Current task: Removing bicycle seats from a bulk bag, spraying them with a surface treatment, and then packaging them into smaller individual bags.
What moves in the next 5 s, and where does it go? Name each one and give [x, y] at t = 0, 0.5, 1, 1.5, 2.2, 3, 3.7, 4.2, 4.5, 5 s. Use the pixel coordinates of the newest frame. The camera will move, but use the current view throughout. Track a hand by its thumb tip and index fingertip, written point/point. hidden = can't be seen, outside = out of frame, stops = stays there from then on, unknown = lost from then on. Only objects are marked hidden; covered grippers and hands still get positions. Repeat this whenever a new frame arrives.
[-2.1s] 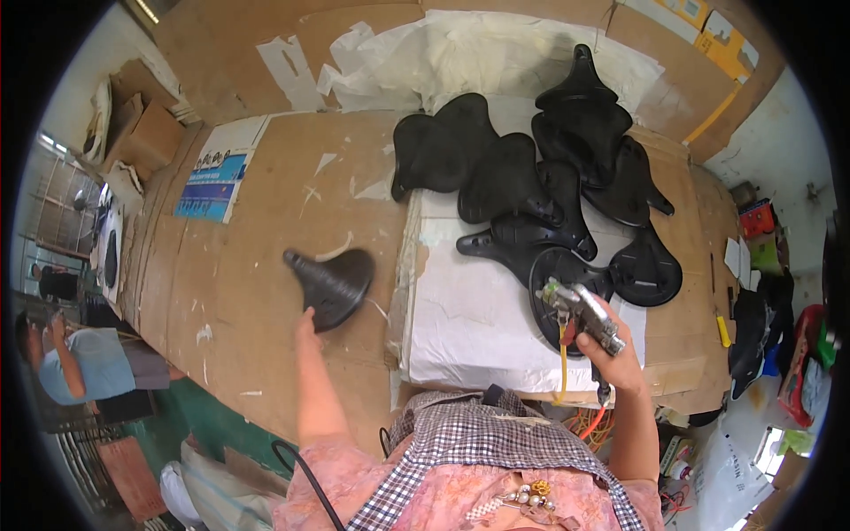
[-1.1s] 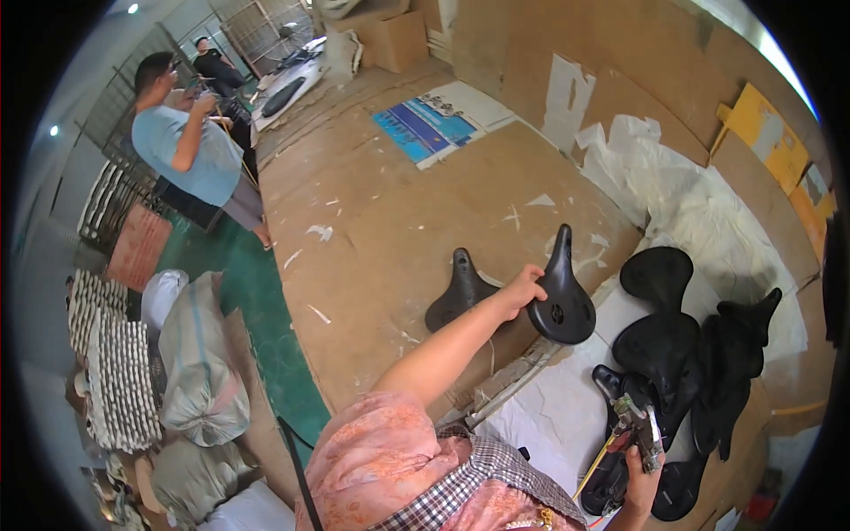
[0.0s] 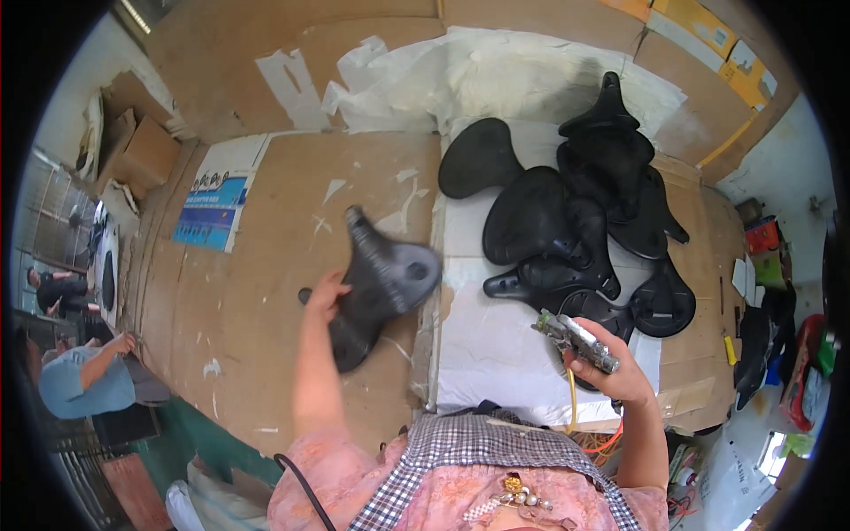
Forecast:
metal spray gun: [579, 341] [593, 296] [563, 319] [567, 363] [580, 362] [637, 409] [635, 408] [633, 415] [645, 413] [642, 408]
black bicycle seat shell: [389, 269] [379, 295] stops
black bicycle seat shell: [478, 159] [479, 155] [413, 219] [354, 264] [321, 281] [321, 281] [321, 281] hidden hidden hidden
black bicycle seat shell: [527, 216] [527, 216] [527, 216] [527, 216] [445, 212] [389, 264] stops
black bicycle seat shell: [588, 243] [588, 243] [588, 243] [588, 243] [588, 243] [599, 271] [497, 352] [392, 388] stops
black bicycle seat shell: [538, 281] [538, 281] [538, 281] [538, 281] [538, 281] [538, 281] [538, 281] [538, 281] [583, 264] [547, 335]
black bicycle seat shell: [594, 319] [594, 319] [594, 319] [594, 319] [594, 319] [594, 319] [594, 319] [594, 319] [594, 319] [519, 327]
left hand: [351, 281]/[351, 262] [459, 199]/[458, 182] [359, 229]/[364, 228] [323, 273]/[317, 271] [394, 226]/[395, 231] [519, 289]/[524, 271] [400, 315]/[400, 311] [496, 300]/[493, 297] [552, 279]/[547, 267] [456, 281]/[456, 269]
right hand: [571, 364]/[572, 324] [586, 320]/[589, 280] [554, 343]/[557, 300] [556, 388]/[557, 347] [570, 385]/[577, 342] [625, 429]/[638, 393] [622, 432]/[634, 394] [622, 435]/[634, 399] [631, 436]/[645, 399] [629, 433]/[641, 393]

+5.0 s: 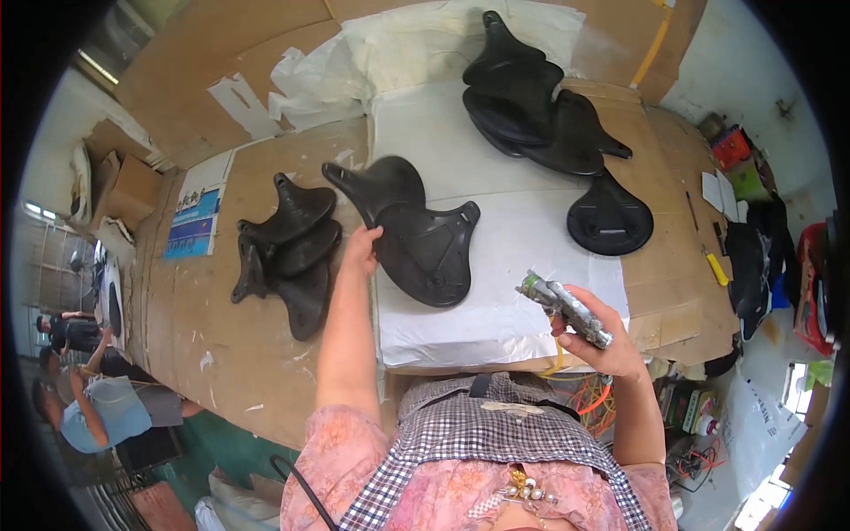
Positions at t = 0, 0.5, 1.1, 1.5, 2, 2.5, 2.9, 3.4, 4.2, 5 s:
metal spray gun: [568, 309] [586, 311] [621, 349] [629, 349] [618, 323] [618, 306] [584, 314] [583, 321] [709, 329] [660, 305]
black bicycle seat shell: [382, 189] [382, 189] [382, 189] [382, 189] [382, 189] [382, 189] [378, 211] [405, 242] [250, 266] [250, 266]
black bicycle seat shell: [428, 250] [484, 258] [483, 299] [475, 226] [400, 208] [282, 203] [234, 224] stops
black bicycle seat shell: [610, 218] [610, 218] [610, 218] [610, 218] [610, 218] [610, 218] [610, 218] [610, 218] [592, 215] [448, 241]
left hand: [384, 229]/[384, 220] [461, 239]/[451, 225] [438, 310]/[435, 314] [427, 246]/[426, 251] [366, 243]/[365, 242] [339, 264]/[352, 261] [360, 250]/[363, 249] [371, 274]/[367, 273] [655, 222]/[642, 212] [411, 267]/[400, 252]
right hand: [561, 342]/[561, 292] [575, 343]/[579, 294] [611, 378]/[620, 332] [619, 376]/[625, 327] [608, 355]/[609, 304] [606, 334]/[611, 283] [578, 344]/[575, 298] [583, 343]/[578, 301] [703, 346]/[706, 316] [652, 334]/[651, 290]

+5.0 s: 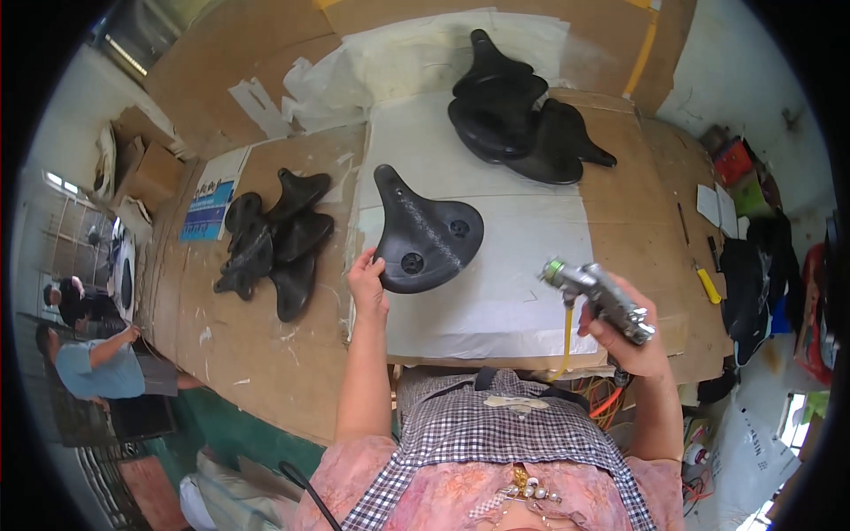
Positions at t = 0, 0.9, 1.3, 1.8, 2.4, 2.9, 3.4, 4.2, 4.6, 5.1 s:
metal spray gun: [600, 299] [695, 202] [604, 191] [541, 193] [578, 191] [594, 191] [568, 199] [589, 199] [556, 213] [566, 230]
black bicycle seat shell: [425, 239] [298, 239] stops
black bicycle seat shell: [498, 106] [498, 110] [454, 100] [399, 208] [293, 164] [293, 164] [293, 164] [293, 164] [293, 164] hidden
black bicycle seat shell: hidden hidden [496, 126] [496, 126] [496, 126] [435, 87] [382, 180] [261, 184] [261, 184] hidden
black bicycle seat shell: hidden hidden hidden hidden hidden [496, 120] [496, 120] [485, 107] [411, 135] [346, 147]
left hand: [383, 259]/[376, 246] [450, 130]/[448, 110] [433, 104]/[429, 102] [362, 211]/[362, 212] [445, 103]/[455, 114] [410, 106]/[407, 102] [354, 195]/[349, 190] [525, 145]/[517, 131] [369, 163]/[374, 159] [329, 204]/[339, 194]
right hand: [590, 329]/[592, 283] [691, 216]/[692, 190] [600, 210]/[596, 179] [538, 220]/[529, 182] [571, 203]/[570, 184] [591, 211]/[586, 178] [560, 226]/[553, 186] [586, 215]/[585, 192] [553, 235]/[550, 204] [564, 251]/[562, 218]

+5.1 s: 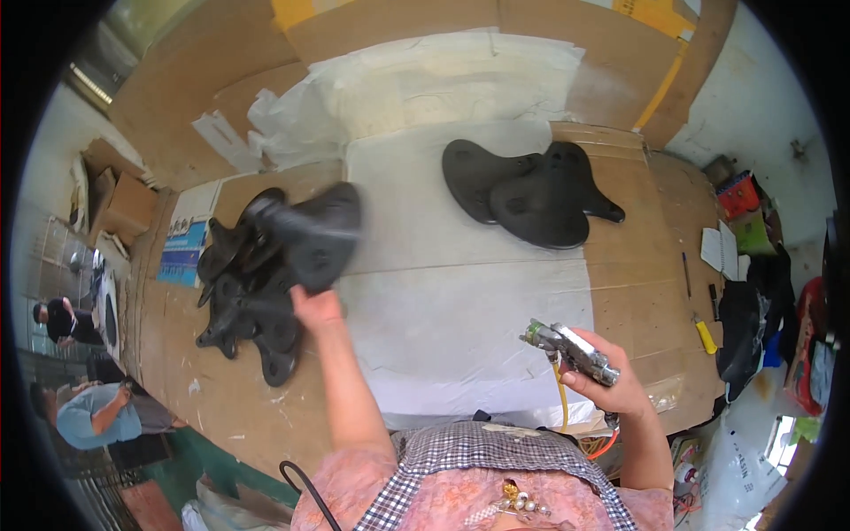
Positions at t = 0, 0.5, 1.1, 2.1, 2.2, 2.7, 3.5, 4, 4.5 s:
metal spray gun: [572, 352] [585, 320] [606, 320] [703, 339] [692, 347] [652, 347] [654, 350] [615, 361] [563, 333]
black bicycle seat shell: [315, 235] [273, 211] hidden hidden hidden hidden hidden hidden hidden
black bicycle seat shell: [478, 175] [479, 167] [413, 227] [295, 202] [295, 202] hidden hidden hidden hidden
black bicycle seat shell: [543, 206] [543, 206] [543, 206] [546, 207] [546, 206] [308, 177] hidden hidden hidden
black bicycle seat shell: [588, 186] [588, 186] [588, 186] [588, 186] [588, 186] [588, 186] [464, 190] [355, 298] [206, 435]
left hand: [304, 275]/[314, 259] [437, 143]/[432, 148] [375, 260]/[366, 255] [477, 205]/[476, 205] [488, 205]/[486, 207] [348, 219]/[353, 215] [412, 195]/[408, 189] [335, 288]/[330, 279] [227, 426]/[222, 421]
right hand: [568, 379]/[569, 335] [583, 338]/[584, 303] [593, 353]/[596, 306] [688, 360]/[698, 324] [686, 366]/[695, 329] [646, 361]/[652, 332] [644, 381]/[650, 332] [602, 396]/[599, 347] [560, 299]/[555, 275]

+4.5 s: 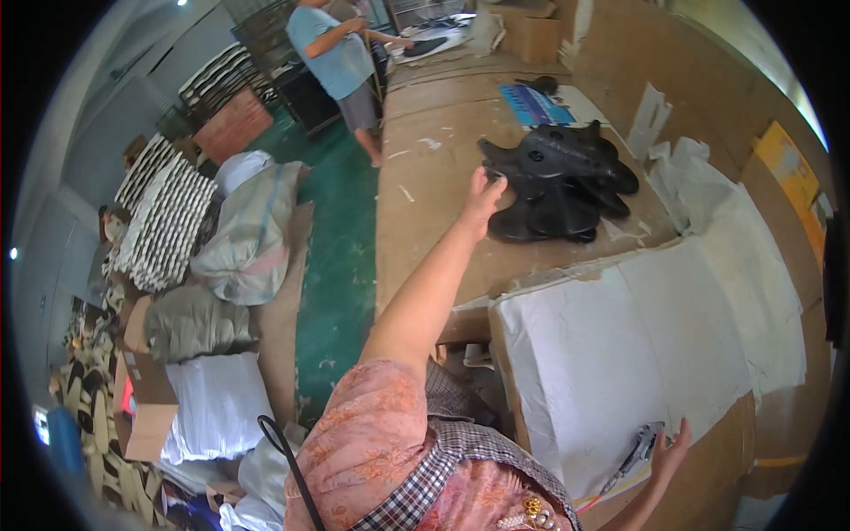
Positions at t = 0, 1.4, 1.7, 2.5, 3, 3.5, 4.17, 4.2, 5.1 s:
full white woven sack: [243, 170] [243, 170] [243, 170] [243, 170] [243, 170] [243, 170] [249, 171] [249, 170] [266, 171]
left hand: [494, 180]/[480, 174] [135, 267]/[142, 263] [163, 243]/[168, 242] [246, 223]/[247, 224] [270, 215]/[271, 216] [271, 171]/[273, 172] [270, 185]/[270, 187] [269, 185]/[269, 187] [266, 197]/[266, 202]
right hand: [667, 432]/[685, 418] [366, 241]/[366, 236] [346, 232]/[348, 229] [320, 189]/[323, 189] [327, 141]/[328, 142] [299, 125]/[302, 128] [271, 169]/[272, 170] [271, 168]/[272, 168] [286, 152]/[289, 152]

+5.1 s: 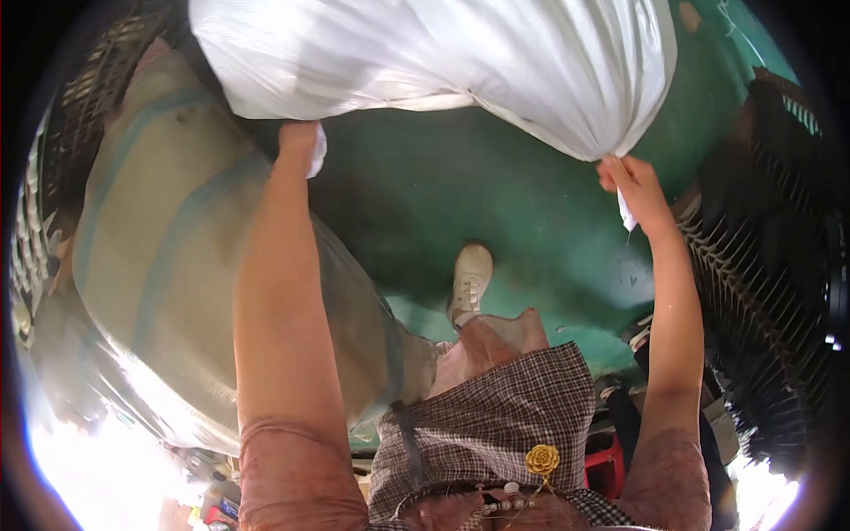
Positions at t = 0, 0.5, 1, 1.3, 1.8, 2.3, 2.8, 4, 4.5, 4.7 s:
full white woven sack: [438, 56] [552, 47] outside outside outside outside outside [368, 524] outside outside
left hand: [320, 111]/[315, 112] [315, 199]/[319, 226] outside outside outside outside outside/[373, 522] outside outside outside
right hand: [605, 154]/[604, 171] [662, 234]/[648, 255] outside outside outside outside outside outside outside outside

